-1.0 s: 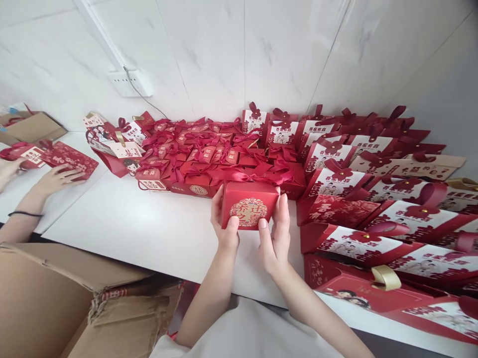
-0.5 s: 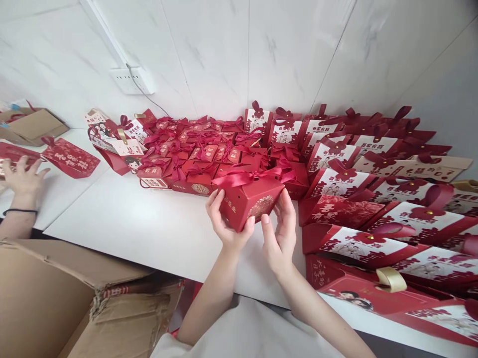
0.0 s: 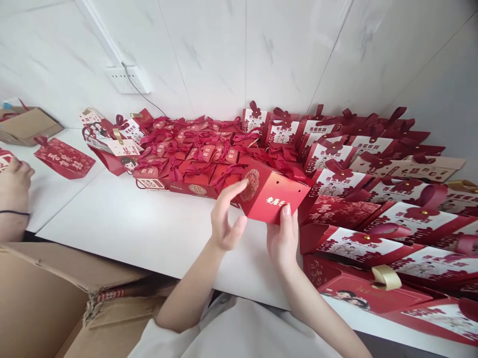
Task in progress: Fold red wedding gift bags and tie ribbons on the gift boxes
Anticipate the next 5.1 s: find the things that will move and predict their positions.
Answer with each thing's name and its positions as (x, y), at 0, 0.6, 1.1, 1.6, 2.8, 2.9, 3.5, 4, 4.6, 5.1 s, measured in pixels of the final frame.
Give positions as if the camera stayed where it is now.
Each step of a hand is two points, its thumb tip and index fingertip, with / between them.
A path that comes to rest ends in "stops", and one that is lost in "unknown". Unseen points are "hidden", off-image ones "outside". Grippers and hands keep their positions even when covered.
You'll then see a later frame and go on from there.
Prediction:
small red gift box with ribbon bow and gold emblem: (272, 193) (271, 162) (262, 140) (288, 156) (285, 159) (289, 161) (277, 161) (269, 169) (268, 156) (269, 156)
left hand: (247, 220)/(244, 184) (254, 186)/(254, 126) (248, 143)/(241, 120) (270, 163)/(264, 135) (269, 159)/(262, 146) (269, 160)/(263, 144) (252, 147)/(262, 146) (243, 166)/(256, 149) (251, 174)/(249, 130) (251, 174)/(252, 133)
right hand: (285, 204)/(290, 185) (279, 186)/(288, 166) (302, 312)/(280, 300) (299, 161)/(302, 109) (287, 190)/(294, 121) (291, 186)/(295, 122) (296, 181)/(300, 120) (299, 174)/(305, 134) (312, 128)/(313, 144) (301, 162)/(305, 147)

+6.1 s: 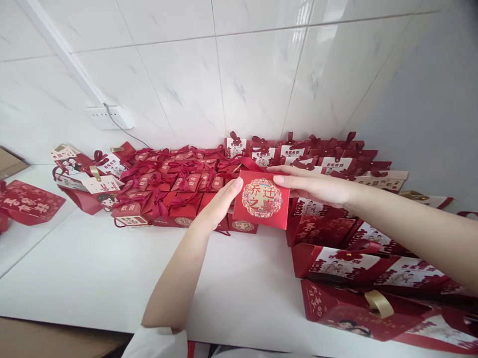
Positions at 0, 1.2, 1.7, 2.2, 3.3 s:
small red gift box with ribbon bow and gold emblem: (262, 199) (274, 199) (251, 186) (234, 199) (241, 236)
left hand: (239, 178)/(251, 178) (231, 185)/(258, 189) (234, 178)/(233, 159) (245, 214)/(207, 168) (224, 267)/(211, 218)
right hand: (274, 177)/(260, 171) (299, 182)/(264, 156) (341, 192)/(326, 166) (293, 340)/(275, 311) (255, 257)/(259, 233)

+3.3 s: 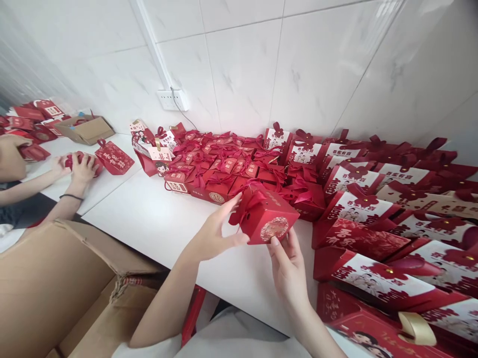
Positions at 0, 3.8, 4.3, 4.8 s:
red bride-and-groom gift bag with gold handle: (377, 333) (377, 333) (381, 324) (272, 257)

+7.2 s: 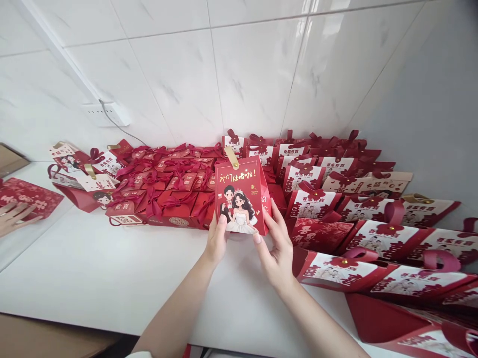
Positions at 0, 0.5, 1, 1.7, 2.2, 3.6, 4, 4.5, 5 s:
red bride-and-groom gift bag with gold handle: (240, 197) (238, 195) (244, 199) (231, 227) (235, 237) (232, 192) (251, 190) (252, 194) (254, 197)
left hand: (222, 213)/(231, 201) (227, 220)/(220, 199) (233, 220)/(228, 203) (200, 227)/(213, 211) (215, 237)/(228, 216) (196, 200)/(219, 190) (200, 212)/(227, 192) (219, 216)/(224, 195) (226, 220)/(227, 195)
right hand: (254, 234)/(264, 208) (262, 225)/(260, 208) (268, 219)/(264, 205) (273, 222)/(268, 202) (269, 218)/(267, 221) (248, 243)/(258, 210) (258, 225)/(264, 202) (266, 229)/(259, 205) (263, 224)/(261, 209)

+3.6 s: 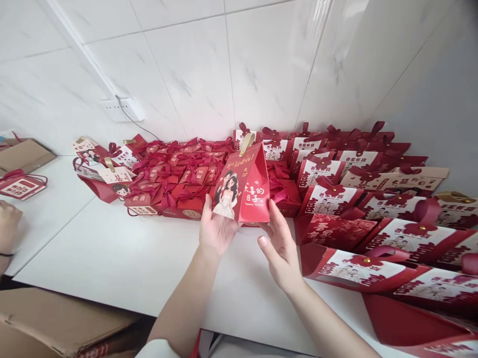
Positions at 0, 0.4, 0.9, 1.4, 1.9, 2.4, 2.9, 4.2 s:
red bride-and-groom gift bag with gold handle: (242, 186) (262, 185) (262, 189) (265, 192) (271, 189) (272, 199) (259, 196) (262, 198)
left hand: (210, 192)/(233, 183) (215, 203)/(241, 184) (233, 208)/(238, 187) (240, 212)/(241, 187) (241, 213)/(249, 192) (247, 212)/(244, 188) (260, 228)/(238, 186) (261, 232)/(249, 193)
right hand: (262, 235)/(273, 202) (273, 218)/(278, 196) (281, 222)/(273, 199) (278, 217)/(275, 203) (271, 224)/(287, 199) (265, 233)/(278, 221) (278, 226)/(281, 201) (277, 220)/(283, 239)

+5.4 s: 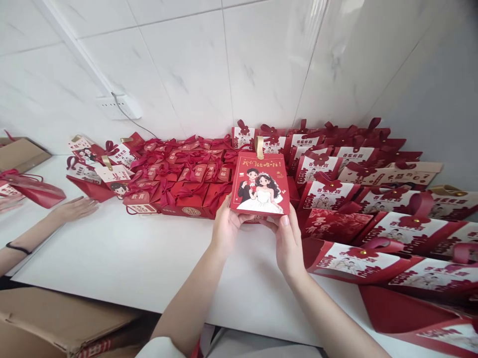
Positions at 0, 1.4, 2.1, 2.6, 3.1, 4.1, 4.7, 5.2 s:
red bride-and-groom gift bag with gold handle: (261, 184) (267, 186) (280, 177) (280, 177) (262, 184) (274, 191) (277, 189) (265, 193)
left hand: (232, 196)/(244, 191) (265, 231)/(251, 195) (242, 212)/(238, 198) (242, 210)/(239, 199) (235, 212)/(234, 188) (232, 212)/(247, 200) (245, 217)/(250, 199) (236, 205)/(241, 204)
right hand: (283, 215)/(279, 194) (297, 205)/(276, 191) (293, 213)/(304, 189) (294, 217)/(305, 190) (292, 218)/(286, 194) (289, 222)/(286, 197) (293, 216)/(287, 197) (282, 223)/(282, 201)

